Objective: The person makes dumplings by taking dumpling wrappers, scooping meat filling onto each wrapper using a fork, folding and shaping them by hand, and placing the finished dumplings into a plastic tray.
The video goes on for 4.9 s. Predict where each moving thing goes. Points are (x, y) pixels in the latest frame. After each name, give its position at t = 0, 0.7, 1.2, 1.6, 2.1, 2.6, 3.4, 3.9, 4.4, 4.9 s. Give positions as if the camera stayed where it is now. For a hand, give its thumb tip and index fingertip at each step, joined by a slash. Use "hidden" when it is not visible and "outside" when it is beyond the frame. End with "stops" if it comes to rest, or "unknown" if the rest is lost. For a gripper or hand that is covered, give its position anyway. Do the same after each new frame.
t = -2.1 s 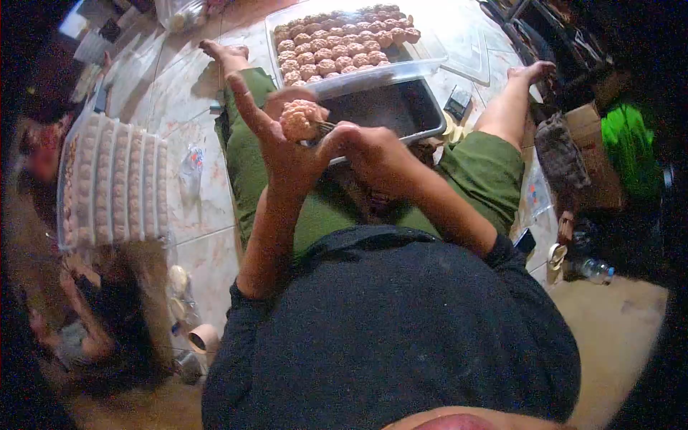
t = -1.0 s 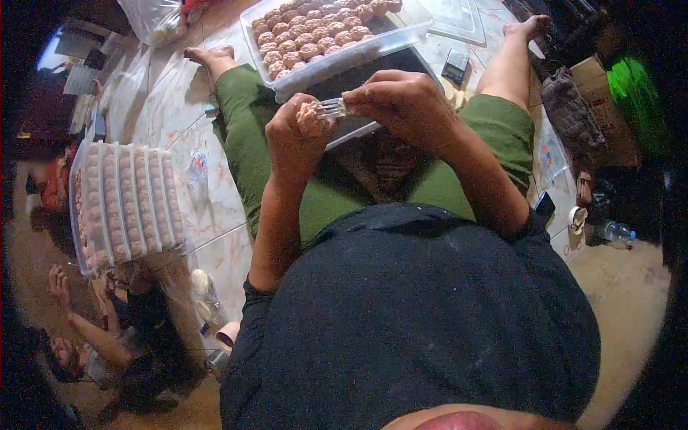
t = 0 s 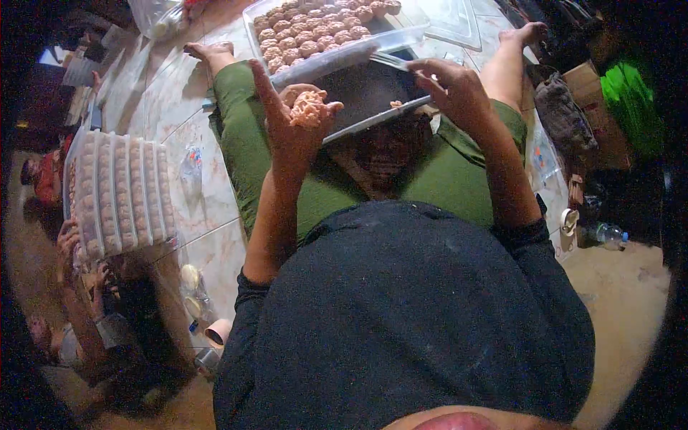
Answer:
filled dumpling: (307, 107) (304, 110) (300, 97) (308, 109) (305, 113) (309, 112) (301, 101) (301, 111) (298, 116) (282, 121)
metal fork: (396, 62) (334, 87) (354, 80) (333, 111) (323, 109) (331, 114) (354, 87) (342, 109) (367, 72) (337, 94)
left hand: (341, 103)/(251, 66) (330, 104)/(317, 101) (331, 107)/(256, 68) (325, 102)/(319, 102) (333, 109)/(314, 95) (330, 106)/(309, 82) (328, 105)/(258, 69) (318, 108)/(311, 103) (321, 116)/(305, 114) (287, 116)/(280, 101)
right hand: (421, 81)/(411, 71) (372, 99)/(354, 88) (375, 97)/(363, 83) (370, 126)/(345, 108) (376, 113)/(354, 99) (363, 131)/(348, 112) (376, 110)/(363, 96) (361, 128)/(336, 105) (376, 98)/(361, 79) (343, 121)/(325, 107)

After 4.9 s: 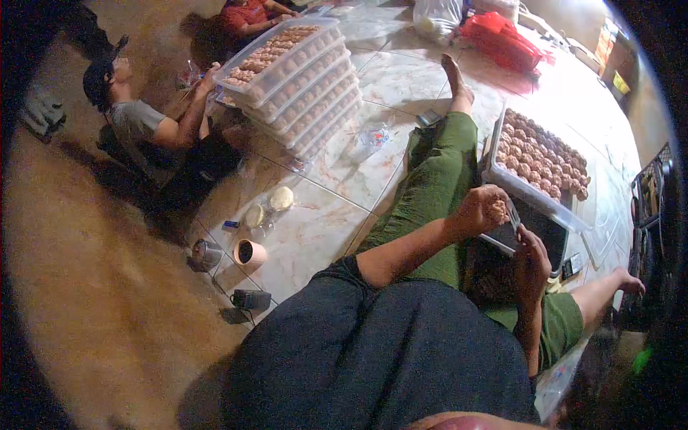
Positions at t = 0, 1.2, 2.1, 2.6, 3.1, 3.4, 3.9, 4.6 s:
filled dumpling: (499, 210) (541, 220) (565, 193) stops
metal fork: (515, 219) (507, 246) (507, 246) (507, 246) (507, 246) (507, 246) hidden hidden
round dumpling wrapper: hidden hidden hidden hidden hidden (569, 279) (528, 247) (470, 169)
left hand: (506, 211)/(508, 198) (510, 223)/(513, 202) (481, 169)/(483, 163) (497, 213)/(501, 208) (508, 232)/(509, 226) (505, 225)/(514, 216) (526, 242)/(529, 235) (467, 162)/(470, 160)
right hand: (521, 245)/(522, 228) (538, 225)/(551, 197) (564, 194)/(575, 184) (597, 207)/(599, 208) (561, 281)/(562, 280) (576, 276)/(578, 277) (534, 235)/(535, 239) (518, 256)/(516, 248)

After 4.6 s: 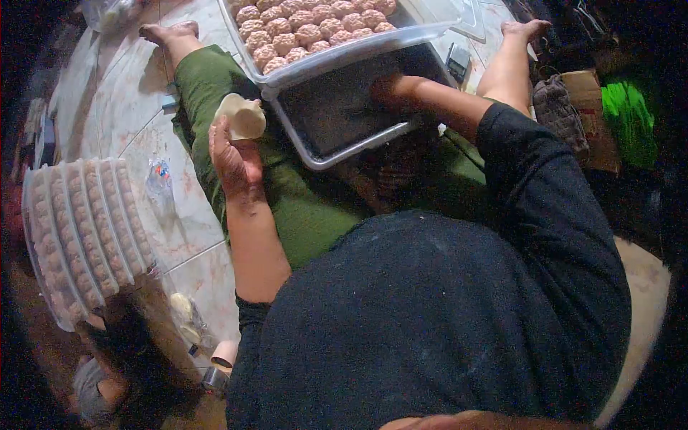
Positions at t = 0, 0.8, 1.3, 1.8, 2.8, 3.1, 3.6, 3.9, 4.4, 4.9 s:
metal fork: hidden hidden hidden hidden (332, 119) (388, 74) (373, 81) (362, 87) (339, 101) (357, 137)
round dumpling wrapper: (241, 116) (242, 113) (233, 115) (234, 115) (296, 115) (259, 117) (242, 117) (237, 119) (267, 132) (318, 124)
left hand: (228, 117)/(231, 104) (248, 118)/(233, 100) (233, 119)/(221, 102) (237, 125)/(218, 109) (257, 116)/(285, 90) (235, 114)/(252, 96) (207, 123)/(229, 99) (205, 126)/(222, 104) (222, 141)/(250, 116) (308, 120)/(311, 99)
right hand: (390, 101)/(381, 95) (377, 95)/(378, 92) (328, 80)/(317, 68) (342, 71)/(325, 69) (371, 128)/(345, 116) (394, 79)/(390, 77) (359, 65)/(349, 53) (351, 68)/(336, 59) (370, 114)/(346, 104) (398, 152)/(369, 142)

